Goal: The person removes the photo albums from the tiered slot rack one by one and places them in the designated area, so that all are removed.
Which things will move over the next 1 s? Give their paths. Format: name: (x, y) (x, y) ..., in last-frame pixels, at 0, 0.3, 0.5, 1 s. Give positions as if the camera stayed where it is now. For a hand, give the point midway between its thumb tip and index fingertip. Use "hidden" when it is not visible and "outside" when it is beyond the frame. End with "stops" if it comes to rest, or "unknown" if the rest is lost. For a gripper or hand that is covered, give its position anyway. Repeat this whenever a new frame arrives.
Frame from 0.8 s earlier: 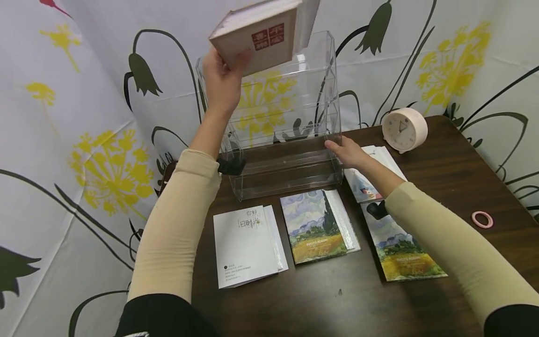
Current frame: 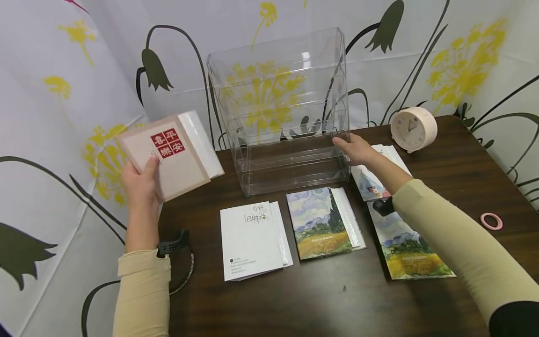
beige photo album with red Chinese characters: (168, 156) (187, 179) (192, 180) (198, 189)
left hand: (146, 152) (164, 171) (169, 173) (174, 181)

